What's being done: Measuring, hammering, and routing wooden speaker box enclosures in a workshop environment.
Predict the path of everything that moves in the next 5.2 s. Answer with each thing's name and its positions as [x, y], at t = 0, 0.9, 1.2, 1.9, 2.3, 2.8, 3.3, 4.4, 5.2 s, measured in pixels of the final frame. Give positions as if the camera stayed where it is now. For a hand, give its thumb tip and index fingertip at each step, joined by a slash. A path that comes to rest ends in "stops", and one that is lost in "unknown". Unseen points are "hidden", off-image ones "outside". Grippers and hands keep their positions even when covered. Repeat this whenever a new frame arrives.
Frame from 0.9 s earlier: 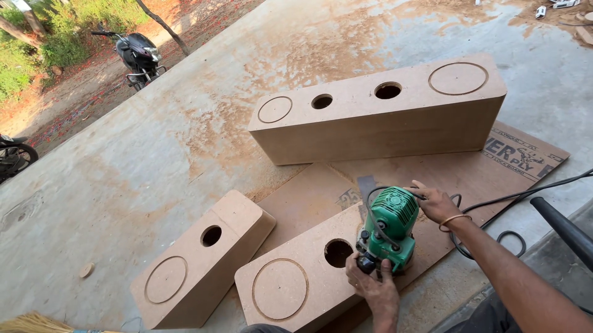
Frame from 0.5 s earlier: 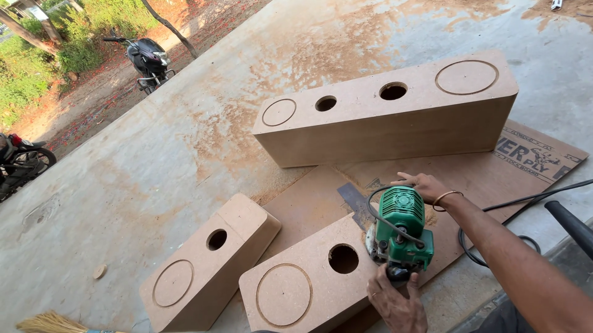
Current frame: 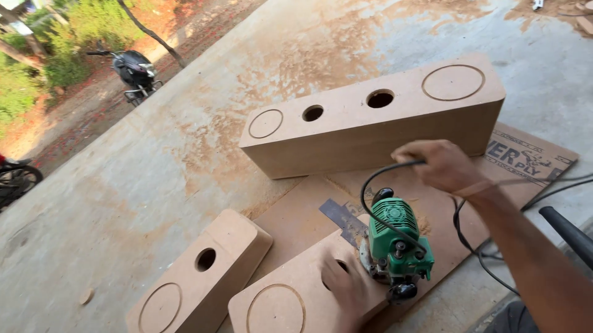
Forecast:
green plunge router with circle jig: [393, 242] [377, 230] [380, 230] [378, 219] [365, 215] [361, 218] [383, 224] [357, 249] [338, 231]
left hand: [350, 257]/[328, 248] [319, 203]/[310, 194] [321, 205]/[310, 195] [312, 247]/[291, 234] [354, 301]/[326, 281] [367, 305]/[341, 299] [406, 284]/[395, 250] [316, 262]/[313, 243] [364, 278]/[342, 267]
right hand: [404, 161]/[397, 152] [383, 268]/[401, 264] [385, 270]/[416, 264] [426, 235]/[428, 227] [404, 190]/[397, 184] [389, 184]/[380, 180] [412, 269]/[417, 252] [431, 249]/[418, 222] [375, 300]/[361, 270]

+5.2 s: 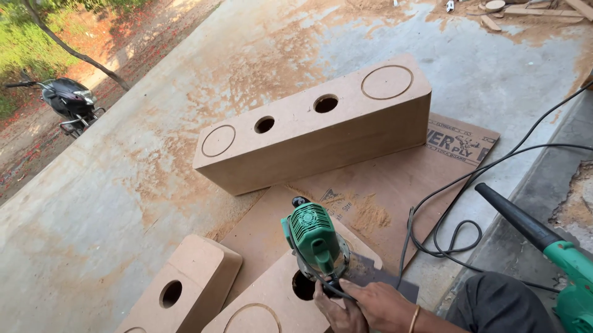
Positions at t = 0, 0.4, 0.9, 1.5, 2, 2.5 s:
green plunge router with circle jig: [315, 243] [325, 236] [339, 223] [350, 220] [381, 203] [405, 205]
left hand: [347, 286]/[324, 279] [336, 284]/[311, 274] [300, 236]/[297, 223] [297, 261]/[293, 228] [297, 205]/[296, 209] [338, 176]/[330, 181]
right hand: [360, 306]/[343, 279] [325, 180]/[325, 182] [368, 202]/[368, 204] [377, 232]/[379, 235] [411, 216]/[412, 223] [432, 222]/[434, 227]

